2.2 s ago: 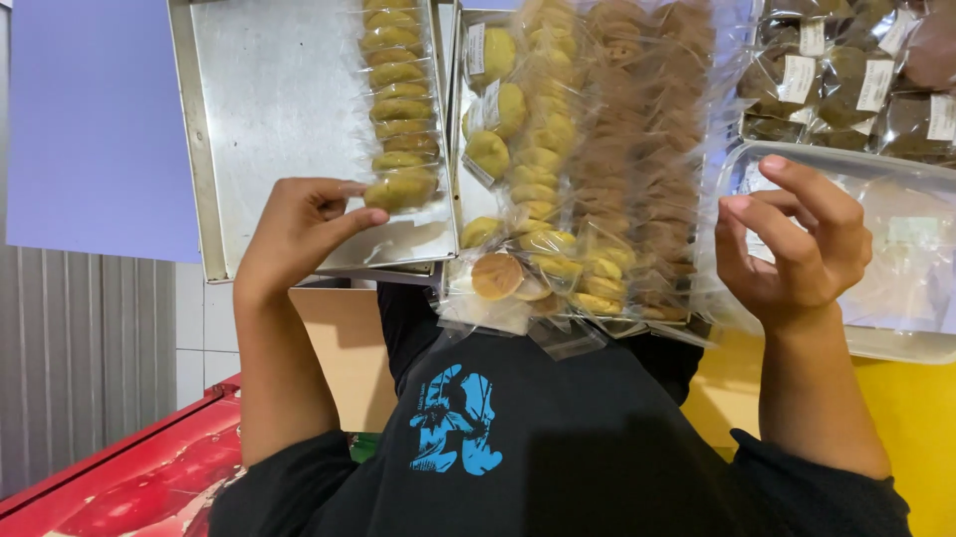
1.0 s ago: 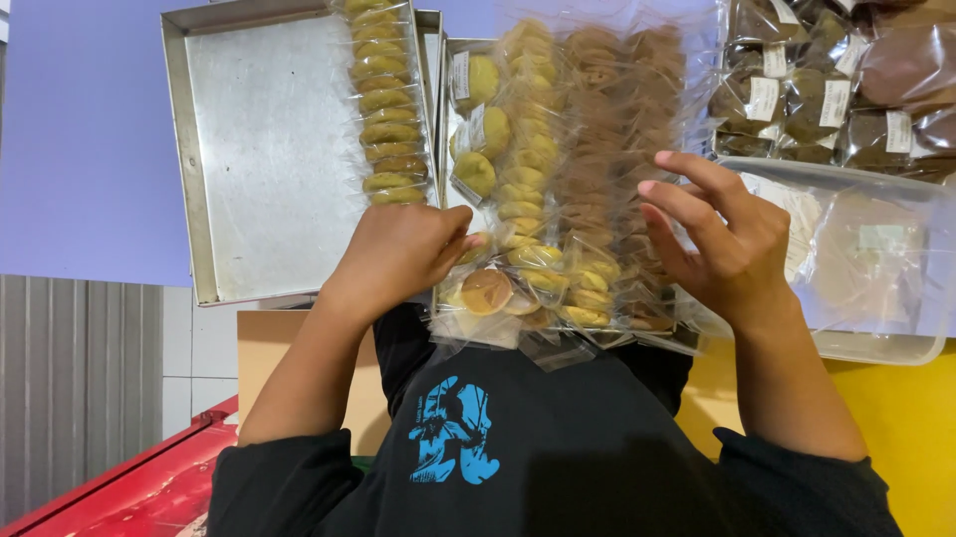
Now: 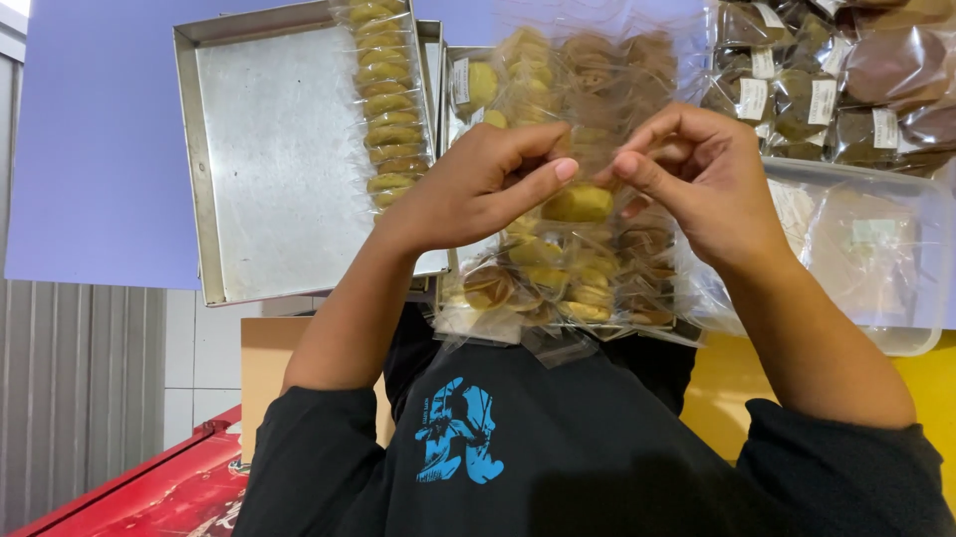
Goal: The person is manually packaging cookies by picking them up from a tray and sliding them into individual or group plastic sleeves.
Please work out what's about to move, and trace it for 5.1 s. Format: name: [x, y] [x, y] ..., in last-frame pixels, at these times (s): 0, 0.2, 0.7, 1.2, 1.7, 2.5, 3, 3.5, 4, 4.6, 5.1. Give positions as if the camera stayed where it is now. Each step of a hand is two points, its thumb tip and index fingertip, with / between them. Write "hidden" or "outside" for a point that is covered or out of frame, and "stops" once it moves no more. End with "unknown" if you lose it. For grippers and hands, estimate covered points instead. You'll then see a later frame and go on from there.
yellow cookie in clear sleeve: [577, 204] [585, 203] [569, 202] hidden hidden hidden hidden hidden hidden hidden [586, 175]
left hand: [573, 171]/[534, 191] [588, 183]/[545, 195] [587, 182]/[561, 196] [599, 172]/[566, 172] [570, 131]/[557, 158] [573, 127]/[567, 156] [585, 137]/[566, 164] [600, 150]/[565, 158] [584, 138]/[564, 157] [596, 153]/[567, 163] [576, 169]/[538, 184]
right hand: [614, 164]/[622, 160] [619, 164]/[628, 159] [587, 175]/[595, 145] [593, 173]/[602, 165] [601, 173]/[603, 153] [599, 165]/[610, 161] [610, 169]/[619, 171] [634, 140]/[628, 133] [597, 159]/[607, 148] [594, 151]/[614, 160] [760, 114]/[781, 119]

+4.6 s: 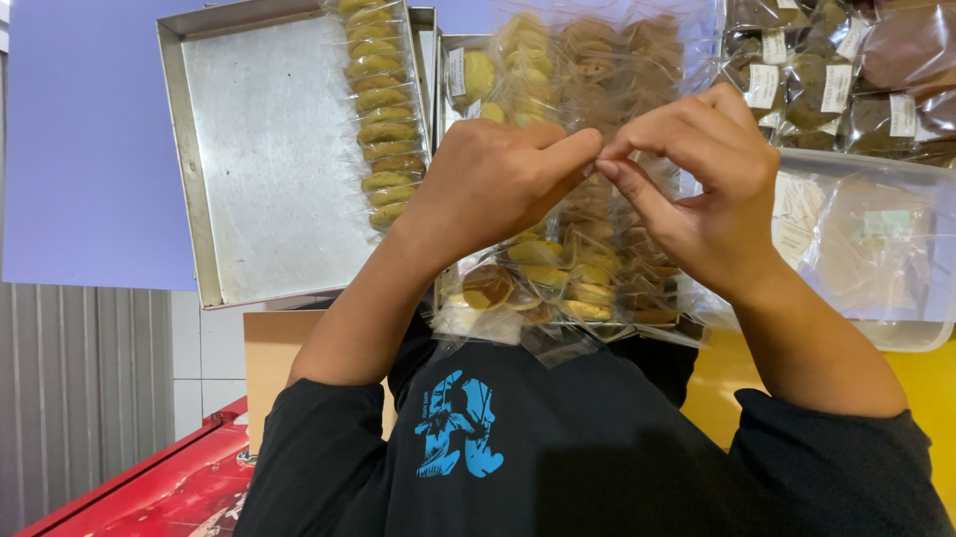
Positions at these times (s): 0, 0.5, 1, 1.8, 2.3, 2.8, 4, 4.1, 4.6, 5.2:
yellow cookie in clear sleeve: hidden [585, 177] [530, 161] [535, 150] [537, 153] [540, 152] [569, 213] [574, 199] [594, 170] [612, 140]
left hand: [596, 153]/[566, 163] [575, 170]/[536, 186] [523, 157]/[486, 183] [537, 157]/[498, 178] [539, 160]/[501, 182] [543, 162]/[504, 182] [578, 199]/[540, 214] [570, 187]/[533, 203] [566, 171]/[541, 169] [582, 165]/[554, 176]
right hand: [594, 151]/[615, 161] [770, 109]/[793, 114] [903, 206]/[916, 201] [889, 207]/[894, 211] [893, 217]/[907, 211] [879, 217]/[951, 239] [613, 193]/[605, 185] [616, 182]/[615, 179] [639, 156]/[644, 162] [662, 140]/[667, 150]

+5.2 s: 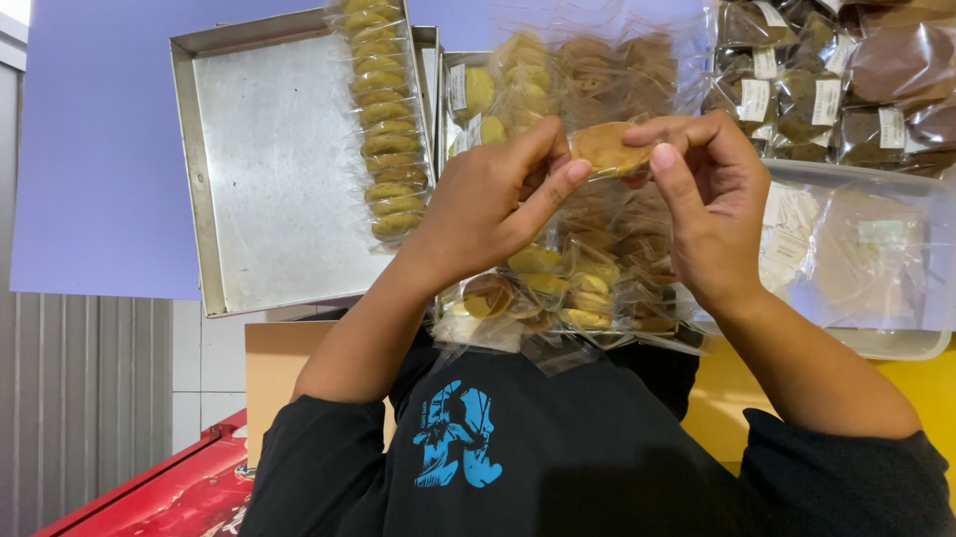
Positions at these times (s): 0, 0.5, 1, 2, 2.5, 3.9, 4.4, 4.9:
yellow cookie in clear sleeve: [609, 148] [626, 153] [645, 160] [680, 165] [626, 191] [424, 204] [395, 239] [400, 239]
left hand: [581, 172]/[553, 182] [588, 164]/[562, 183] [601, 176]/[571, 197] [577, 171]/[541, 213] [619, 201]/[604, 227] [433, 238]/[412, 241] [399, 262]/[351, 249] [388, 335]/[396, 363]
right hand: [657, 148]/[663, 157] [679, 154]/[677, 173] [691, 166]/[686, 188] [723, 175]/[723, 203] [663, 197]/[679, 216] [599, 278]/[610, 248] [695, 206]/[728, 168] [702, 327]/[706, 307]

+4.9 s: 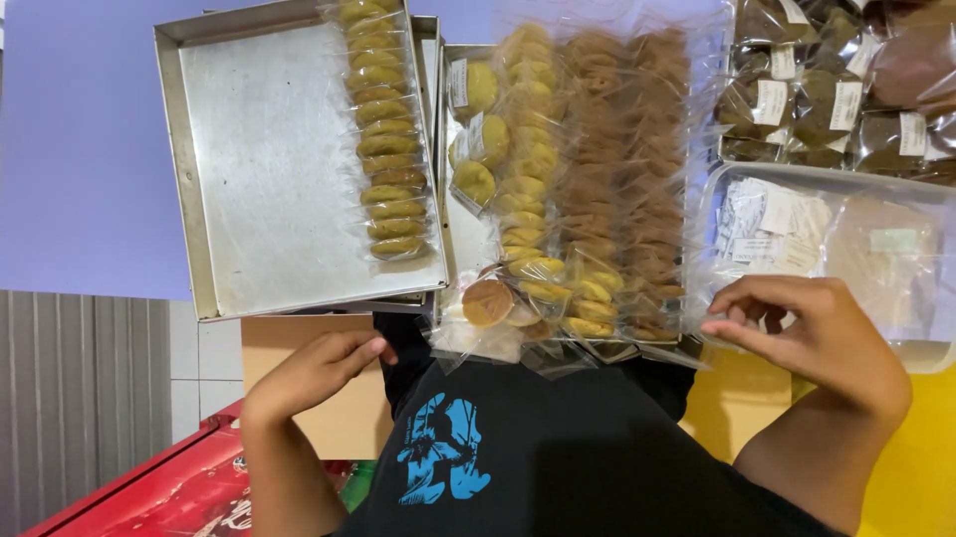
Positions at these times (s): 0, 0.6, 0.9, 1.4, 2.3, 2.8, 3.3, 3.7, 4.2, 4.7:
metal tray full of yellow and brown cookies: [565, 189] [565, 189] [562, 186] [561, 180] [564, 174] [565, 165] stops
metal tray with one row of cookies: [302, 154] [302, 154] [302, 154] [302, 154] [302, 154] [302, 154] [291, 167] [291, 172] [302, 169] [296, 162]
left hand: [385, 341]/[393, 367] [441, 314]/[419, 349] [440, 310]/[401, 340] [435, 297]/[411, 339] [437, 290]/[405, 331] [379, 298]/[387, 328] [372, 301]/[385, 326] [369, 307]/[366, 335] [370, 309]/[345, 334] [407, 309]/[369, 347]
right hand: [710, 338]/[714, 318] [666, 377]/[660, 376] [665, 376]/[652, 374] [658, 378]/[630, 346] [657, 367]/[633, 331] [684, 397]/[645, 368] [698, 394]/[664, 346] [699, 390]/[664, 338] [692, 366]/[662, 305] [637, 217]/[616, 202]

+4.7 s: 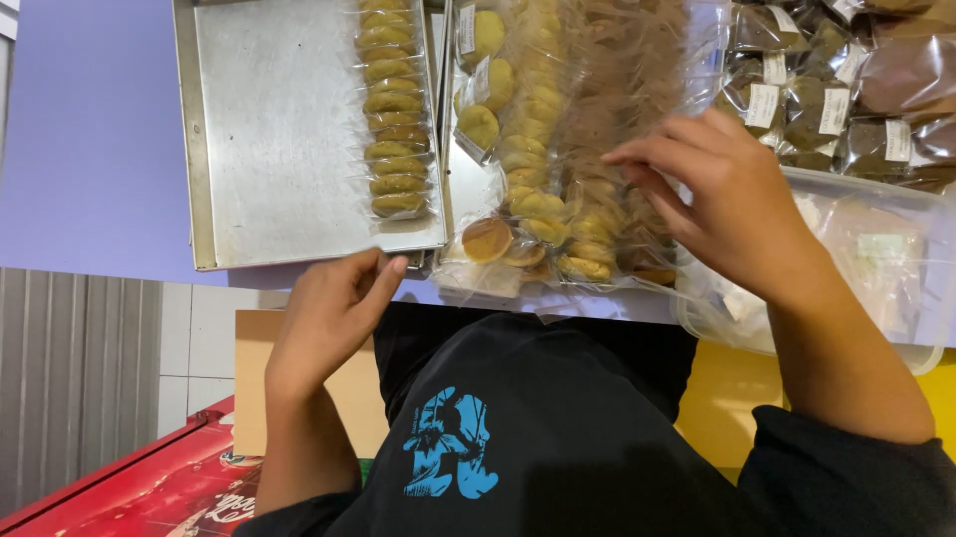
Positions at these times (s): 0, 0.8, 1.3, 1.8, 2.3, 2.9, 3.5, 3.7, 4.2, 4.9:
yellow cookie in clear sleeve: [538, 206] [519, 155] [553, 165] [584, 150] [580, 129] hidden hidden hidden hidden hidden
left hand: [404, 260]/[365, 296] [500, 169]/[492, 146] [559, 164]/[566, 159] [570, 126]/[610, 123] [585, 123]/[571, 140] [539, 94]/[566, 63] [547, 99]/[568, 89] [562, 113]/[575, 102] [589, 141]/[579, 130] [562, 136]/[537, 150]
right hand: [631, 176]/[611, 160] [548, 138]/[547, 147] [576, 136]/[589, 123] [625, 90]/[643, 93] [591, 77]/[576, 85] [574, 118]/[590, 96] [580, 125]/[606, 115] [590, 125]/[603, 110] [619, 99]/[590, 79] [585, 150]/[575, 121]

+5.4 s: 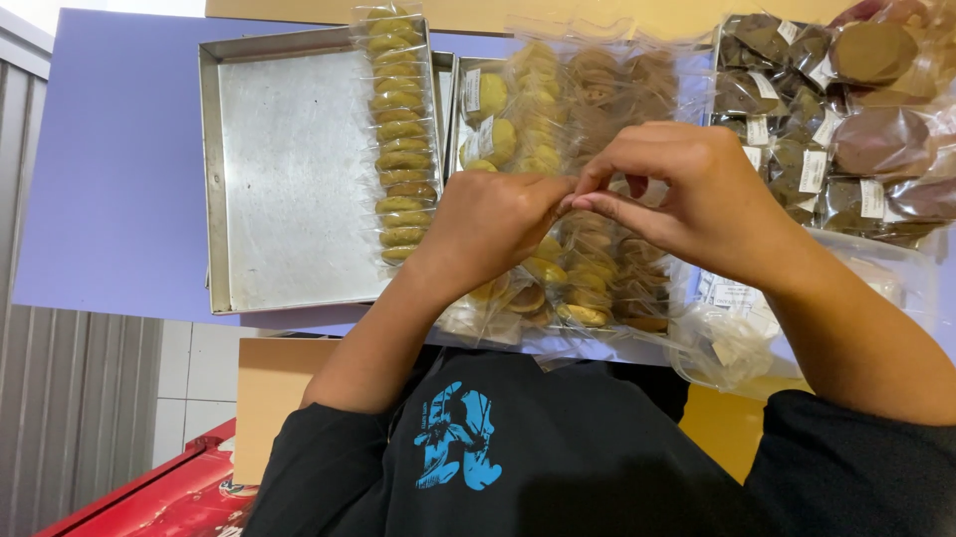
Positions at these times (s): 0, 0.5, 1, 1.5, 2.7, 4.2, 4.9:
yellow cookie in clear sleeve: hidden hidden [559, 221] [573, 231] [629, 248] [630, 242] [624, 241]
left hand: [563, 199]/[557, 203] [575, 207]/[574, 210] [555, 203]/[580, 196] [568, 214]/[595, 213] [599, 233]/[584, 235] [605, 258]/[555, 260] [599, 243]/[554, 268]
right hand: [576, 211]/[590, 201] [579, 200]/[590, 194] [785, 58]/[788, 72] [675, 195]/[666, 160] [665, 242]/[670, 242] [664, 220]/[661, 234] [660, 216]/[647, 238]

